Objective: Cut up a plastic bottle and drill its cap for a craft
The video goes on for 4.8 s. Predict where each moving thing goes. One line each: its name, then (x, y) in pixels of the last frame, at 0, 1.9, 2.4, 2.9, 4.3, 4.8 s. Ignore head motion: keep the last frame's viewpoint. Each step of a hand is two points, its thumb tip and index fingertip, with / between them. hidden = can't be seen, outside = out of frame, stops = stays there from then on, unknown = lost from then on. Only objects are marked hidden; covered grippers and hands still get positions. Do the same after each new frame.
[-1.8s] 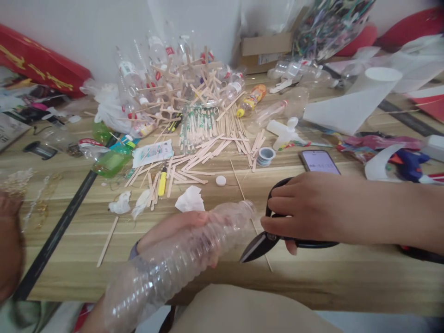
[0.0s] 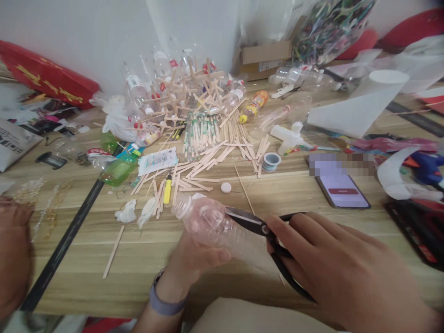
clear ribbed plastic bottle: (225, 235) (213, 246) (217, 236) (223, 236) hidden (192, 269)
black scissors: (273, 235) (291, 258) (286, 250) (286, 249) (293, 230) (291, 235)
left hand: (232, 254)/(218, 209) (240, 255)/(203, 217) (242, 257)/(203, 211) (239, 260)/(220, 208) unknown
right hand: (292, 235)/(271, 229) (306, 263)/(280, 239) (302, 261)/(277, 235) (299, 253)/(278, 236) (300, 205)/(282, 225) (296, 211)/(282, 228)

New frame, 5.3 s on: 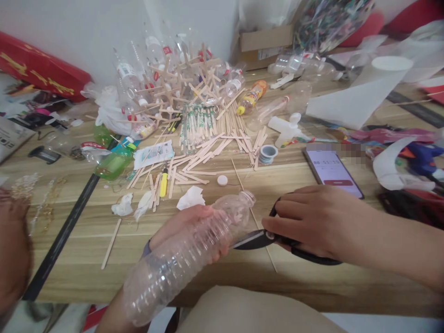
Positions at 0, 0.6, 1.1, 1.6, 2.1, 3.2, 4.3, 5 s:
clear ribbed plastic bottle: (187, 255) (186, 256) (199, 251) (217, 233) (216, 231) (219, 224) (223, 225) (225, 223)
black scissors: (280, 237) (285, 234) (286, 225) (265, 235) (263, 231) (263, 242) (276, 244) (274, 241)
left hand: (210, 209)/(232, 224) (211, 204)/(231, 226) (210, 200)/(227, 217) (202, 203)/(214, 185) (201, 199)/(213, 183) (205, 218)/(205, 185) (211, 226)/(206, 187) (211, 230)/(205, 190)
right hand: (276, 221)/(274, 230) (280, 228)/(271, 226) (281, 224)/(273, 216) (246, 242)/(249, 234) (243, 243)/(247, 233) (233, 253)/(248, 250) (251, 272)/(265, 260) (251, 255)/(256, 252)

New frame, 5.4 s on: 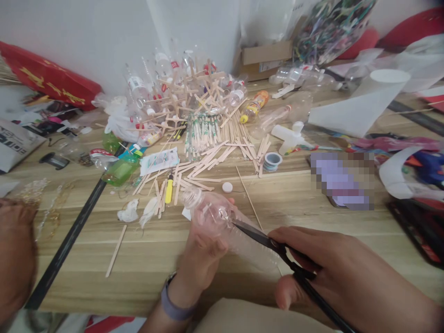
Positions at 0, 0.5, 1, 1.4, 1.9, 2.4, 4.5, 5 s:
clear ribbed plastic bottle: (233, 233) (232, 233) (226, 224) (230, 242) (235, 241) (234, 240) (199, 208) (201, 198)
black scissors: (287, 256) (286, 258) (287, 253) (301, 226) (268, 196) (268, 197) (303, 204) (296, 205)
left hand: (225, 239)/(217, 200) (227, 245)/(220, 202) (226, 239)/(216, 201) (205, 211)/(215, 192) (222, 200)/(234, 191) (221, 200)/(233, 191) (183, 189)/(207, 182) (187, 183)/(205, 175)
right hand: (274, 276)/(269, 264) (270, 282)/(277, 281) (260, 269)/(264, 263) (266, 221)/(268, 212) (238, 208)/(247, 190) (240, 204)/(247, 191) unknown

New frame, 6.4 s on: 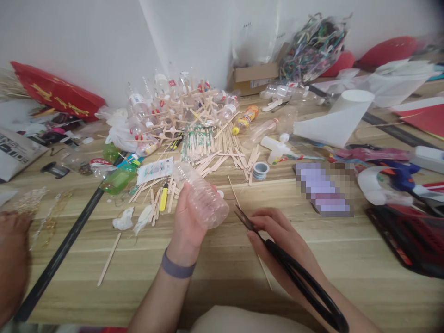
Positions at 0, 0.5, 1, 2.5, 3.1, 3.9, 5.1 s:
clear ribbed plastic bottle: (202, 195) (197, 193) (141, 272) (209, 200) (206, 197) (211, 203) (205, 195)
black scissors: (276, 254) (263, 265) (266, 263) (255, 269) (238, 267) (254, 264) (259, 247)
left hand: (188, 183)/(206, 182) (185, 187)/(203, 179) (146, 245)/(159, 253) (199, 188)/(214, 191) (199, 200)/(213, 192) (205, 195)/(218, 195) (206, 192)/(215, 194)
right hand: (252, 230)/(244, 226) (243, 243)/(231, 245) (248, 244)/(236, 243) (241, 243)/(224, 224) (238, 248)/(219, 240) (236, 239)/(225, 231) (233, 224)/(224, 225)

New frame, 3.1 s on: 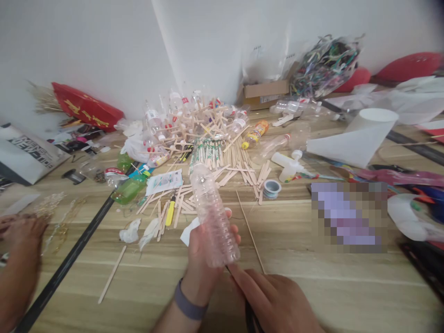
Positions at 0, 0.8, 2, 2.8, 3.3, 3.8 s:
clear ribbed plastic bottle: (214, 218) (219, 224) (213, 214) (211, 217) (212, 217) (202, 218)
black scissors: (248, 307) (266, 305) (272, 284) (263, 272) (261, 268) (279, 250)
left hand: (207, 222)/(221, 212) (213, 215)/(226, 216) (213, 212)/(223, 215) (213, 212)/(222, 217) (215, 212)/(224, 218) (196, 206)/(205, 207)
right hand: (248, 283)/(227, 269) (245, 271)/(233, 260) (242, 252)/(232, 251) (235, 243)/(230, 251) (233, 244)/(230, 251) (270, 240)/(264, 234)

